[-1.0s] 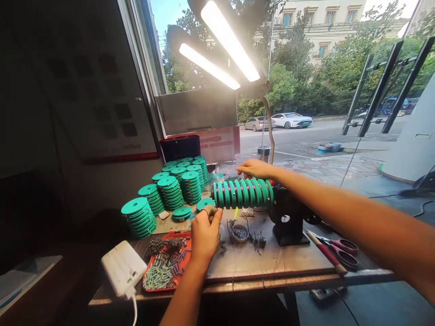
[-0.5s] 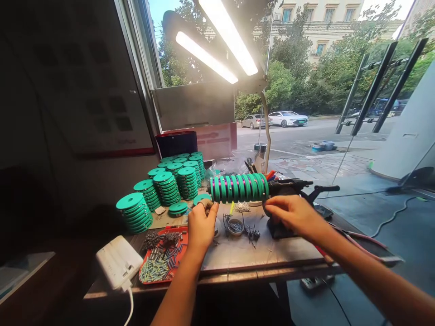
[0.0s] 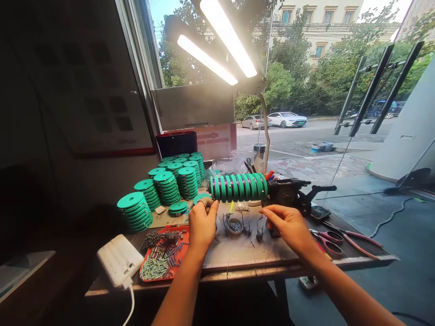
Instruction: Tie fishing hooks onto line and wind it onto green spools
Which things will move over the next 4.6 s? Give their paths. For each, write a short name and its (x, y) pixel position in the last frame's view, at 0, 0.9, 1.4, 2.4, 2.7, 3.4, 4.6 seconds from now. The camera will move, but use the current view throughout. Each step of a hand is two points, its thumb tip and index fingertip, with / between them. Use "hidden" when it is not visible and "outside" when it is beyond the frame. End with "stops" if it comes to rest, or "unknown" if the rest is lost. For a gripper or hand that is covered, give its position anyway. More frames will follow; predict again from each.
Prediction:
black winder crank handle: (325, 188) (325, 188) (325, 188) (312, 191) (326, 187) stops
left hand: (217, 200)/(217, 212) (215, 206)/(209, 196) (219, 204)/(214, 196) (219, 204)/(213, 195) (219, 207)/(211, 195) (268, 223)/(273, 222) (244, 317)/(249, 317)
right hand: (266, 207)/(259, 211) (248, 174)/(239, 179) (300, 166)/(292, 162) (299, 187)/(295, 177) (229, 180)/(232, 175) (227, 172)/(240, 184) (258, 264)/(249, 256)

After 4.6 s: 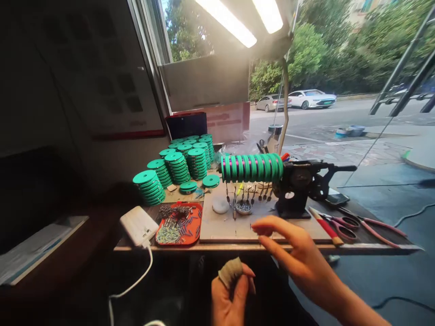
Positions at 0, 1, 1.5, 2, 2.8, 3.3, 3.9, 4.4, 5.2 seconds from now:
pink-handled scissors: (341, 224) (341, 224) (341, 224) (341, 224) (341, 224) (341, 224) (340, 223) (339, 222) (257, 287)
red and yellow pointed tool: (328, 227) (328, 227) (328, 227) (324, 223) (239, 228) (222, 229) (316, 220) (330, 229) (330, 229)
left hand: (245, 279)/(249, 280) (224, 289)/(227, 289) (242, 297)/(241, 294) unknown
right hand: (261, 237)/(253, 230) (223, 262)/(229, 270) (351, 224)/(348, 225) (334, 235)/(322, 220) (243, 245)/(241, 247) (219, 217)/(229, 225) (314, 217)/(312, 214) (346, 222)/(346, 227) (273, 305)/(267, 296)

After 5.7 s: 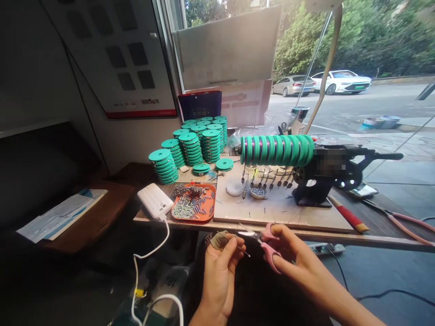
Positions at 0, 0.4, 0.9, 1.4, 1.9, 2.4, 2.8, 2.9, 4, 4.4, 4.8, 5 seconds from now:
pink-handled scissors: (264, 241) (255, 230) (256, 228) (269, 243) (265, 250) (268, 251) (267, 252) (267, 252) (268, 251) (325, 229) (364, 213) (363, 213)
thin metal needle with a bead: (245, 253) (248, 258) (252, 264) (249, 264) (245, 263) (243, 265) (244, 266) (244, 267) (244, 266) (246, 259) (241, 248) (241, 248)
left hand: (237, 238)/(234, 237) (245, 243)/(242, 239) (245, 239)/(248, 242) (241, 242)/(239, 241) (240, 242)/(239, 243) (238, 241)/(240, 245) (239, 241)/(240, 244) (239, 241)/(241, 244) (239, 241)/(240, 245) (241, 243)/(238, 239) (243, 240)/(233, 224) (240, 239)/(228, 219)
right hand: (265, 253)/(267, 245) (241, 234)/(253, 223) (242, 232)/(252, 224) (268, 251)/(270, 242) (272, 255)/(279, 260) (271, 259)/(283, 267) (271, 260)/(284, 268) (270, 260)/(286, 270) (271, 253)/(284, 262) unknown

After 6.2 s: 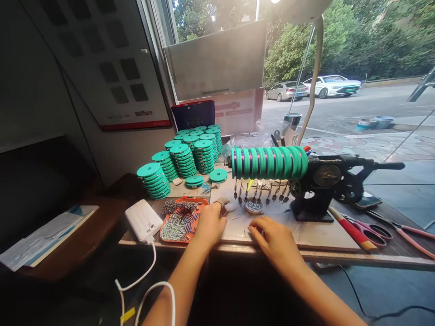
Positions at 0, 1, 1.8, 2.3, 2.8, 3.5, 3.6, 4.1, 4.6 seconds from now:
right hand: (253, 227)/(250, 233) (234, 295)/(224, 296) unknown

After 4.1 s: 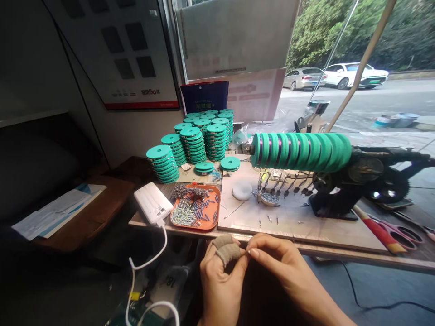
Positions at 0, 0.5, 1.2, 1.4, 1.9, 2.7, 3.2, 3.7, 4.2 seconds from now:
left hand: (245, 252)/(248, 256) (245, 251)/(248, 254) (246, 253)/(249, 258) (246, 253)/(248, 256) (248, 254)/(246, 255) (243, 247)/(240, 247) (246, 252)/(246, 254) stops
right hand: (250, 249)/(249, 257) (250, 248)/(248, 257) (252, 247)/(252, 257) (252, 247)/(251, 256) (253, 250)/(252, 259) (261, 258)/(257, 261) (251, 248)/(248, 254) stops

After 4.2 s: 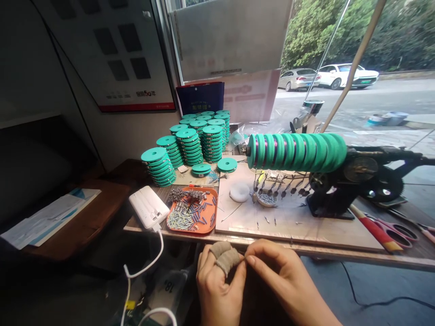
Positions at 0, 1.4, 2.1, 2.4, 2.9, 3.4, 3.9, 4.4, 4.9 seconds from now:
left hand: (243, 259)/(247, 258) (229, 247)/(225, 246) (232, 253)/(234, 254) (233, 260)/(234, 259) (233, 261)/(236, 261) (232, 261)/(236, 261) stops
right hand: (247, 255)/(246, 265) (254, 216)/(251, 225) (249, 253)/(241, 259) (248, 259)/(246, 268) (245, 259)/(243, 270) (244, 259)/(242, 270) (241, 259)/(238, 269) stops

